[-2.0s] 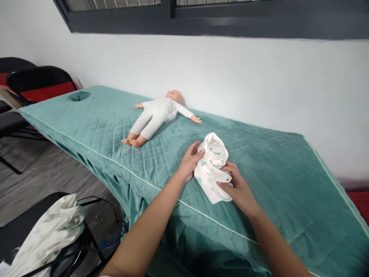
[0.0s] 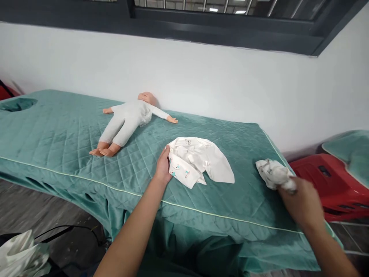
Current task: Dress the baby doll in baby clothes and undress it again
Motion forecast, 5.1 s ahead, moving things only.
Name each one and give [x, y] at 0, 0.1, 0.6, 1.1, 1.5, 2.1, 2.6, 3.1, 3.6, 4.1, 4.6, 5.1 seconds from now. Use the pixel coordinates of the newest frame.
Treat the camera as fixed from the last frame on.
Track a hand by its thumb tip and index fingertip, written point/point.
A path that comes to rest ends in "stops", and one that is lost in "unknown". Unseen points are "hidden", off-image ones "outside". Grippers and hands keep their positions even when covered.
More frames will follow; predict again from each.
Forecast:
white printed baby shirt: [197, 157] [198, 157] [205, 158] [208, 142] [215, 148] [200, 162] [201, 155] [201, 144] [199, 144] [201, 149] [198, 149] [198, 150]
white printed baby pants: [274, 174] [279, 176] [284, 181] stops
left hand: [171, 144]/[175, 145] [173, 145]/[175, 145] [206, 139]/[202, 138] [174, 98]/[178, 98] [175, 117]/[176, 120] [189, 149]/[189, 145] [192, 140]/[189, 128] [193, 132]/[191, 121] [189, 129]/[188, 120] [194, 138]/[193, 134] [194, 133]/[190, 127] [190, 131]/[188, 126]
right hand: [279, 186]/[282, 185] [278, 189]/[281, 184] [219, 142]/[219, 124] [258, 117]/[244, 115] [267, 128]/[254, 126] [204, 151]/[209, 146] [206, 145]/[209, 141] [206, 136]/[215, 128] [205, 137]/[213, 129] [204, 138]/[211, 133] [199, 140]/[203, 134] [195, 134]/[202, 129]

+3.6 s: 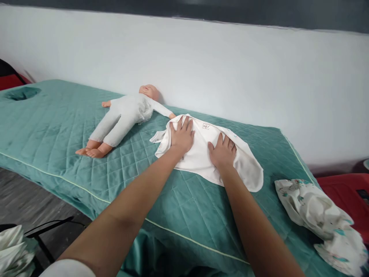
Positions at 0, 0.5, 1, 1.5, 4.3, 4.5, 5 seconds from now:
left hand: [193, 131]/[192, 120] [197, 142]/[197, 137] [198, 136]/[195, 128] [194, 133]/[192, 127] [150, 141]/[148, 135] [151, 135]/[148, 135] [148, 124]/[147, 125]
right hand: [211, 142]/[222, 133] [211, 143]/[219, 137] [204, 145]/[209, 138] [199, 137]/[209, 131] unknown

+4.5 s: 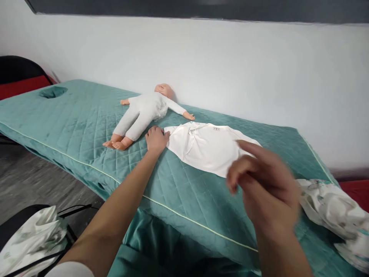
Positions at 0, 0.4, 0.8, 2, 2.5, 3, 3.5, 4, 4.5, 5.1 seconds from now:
white printed baby shirt: [210, 148] [222, 151] [223, 151] [212, 152] [225, 149] [218, 153] stops
left hand: [167, 132]/[164, 132] [164, 121]/[163, 123] [164, 122]/[164, 119] [168, 138]/[167, 135] [187, 146]/[188, 148] [186, 146]/[186, 146] stops
right hand: [239, 220]/[237, 201] [192, 125]/[194, 124] [198, 125]/[199, 128] [202, 122]/[203, 119] [197, 133]/[195, 127] [263, 149]/[267, 152] [278, 145]/[276, 142] [276, 147]/[279, 148] [281, 151]/[281, 144] [254, 140]/[251, 140]

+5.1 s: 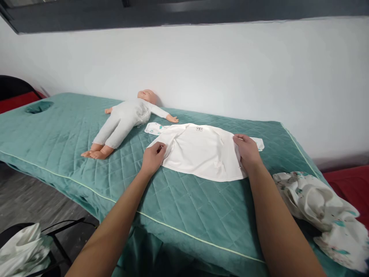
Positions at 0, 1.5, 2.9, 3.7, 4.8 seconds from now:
white printed baby shirt: [200, 152] [193, 147] [187, 148] [187, 149] [181, 148]
left hand: [165, 146]/[165, 149] [187, 135]/[184, 123] [190, 139]/[193, 136] [191, 137]/[195, 135] [183, 155]/[181, 145]
right hand: [233, 137]/[231, 137] [202, 147]/[206, 139] [195, 142]/[199, 136] [194, 141]/[198, 134] [188, 156]/[199, 147]

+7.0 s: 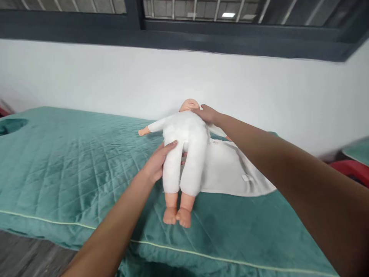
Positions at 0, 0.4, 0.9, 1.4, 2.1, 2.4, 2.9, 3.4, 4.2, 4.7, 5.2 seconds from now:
baby doll with white cloth body: [186, 135] [234, 149] [228, 156] [227, 150] [239, 158] [241, 156] [240, 156] [241, 156] [237, 156] [229, 155] [221, 155]
white printed baby shirt: [228, 168] [228, 168] [228, 168] [207, 170] [214, 169] [214, 169] [214, 171] [214, 170] [215, 170] [218, 170] [262, 177]
left hand: [180, 142]/[181, 140] [239, 161]/[230, 152] [208, 153]/[208, 154] [196, 153]/[198, 151] [186, 145]/[186, 144] [183, 146]/[184, 142] [192, 146]/[194, 147] [191, 144]/[191, 147] [195, 152]/[191, 155] [209, 135]/[207, 141] [220, 132]/[217, 134]

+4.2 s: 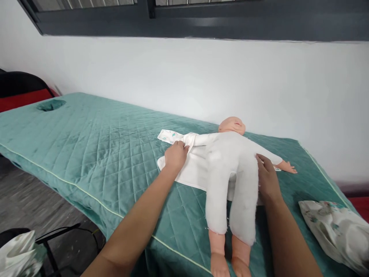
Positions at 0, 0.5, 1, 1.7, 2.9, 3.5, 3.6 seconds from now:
baby doll with white cloth body: [232, 158] [223, 156] [215, 154] [215, 163] [206, 161] [203, 159] [203, 159]
white printed baby shirt: [195, 165] [191, 164] [236, 181] [204, 152] [242, 180] [249, 174] [250, 174]
left hand: [187, 146]/[183, 149] [202, 131]/[199, 136] [214, 128]/[212, 130] [236, 145]/[234, 147] [246, 148]/[253, 145] [242, 155]/[245, 153] [240, 155]/[242, 153]

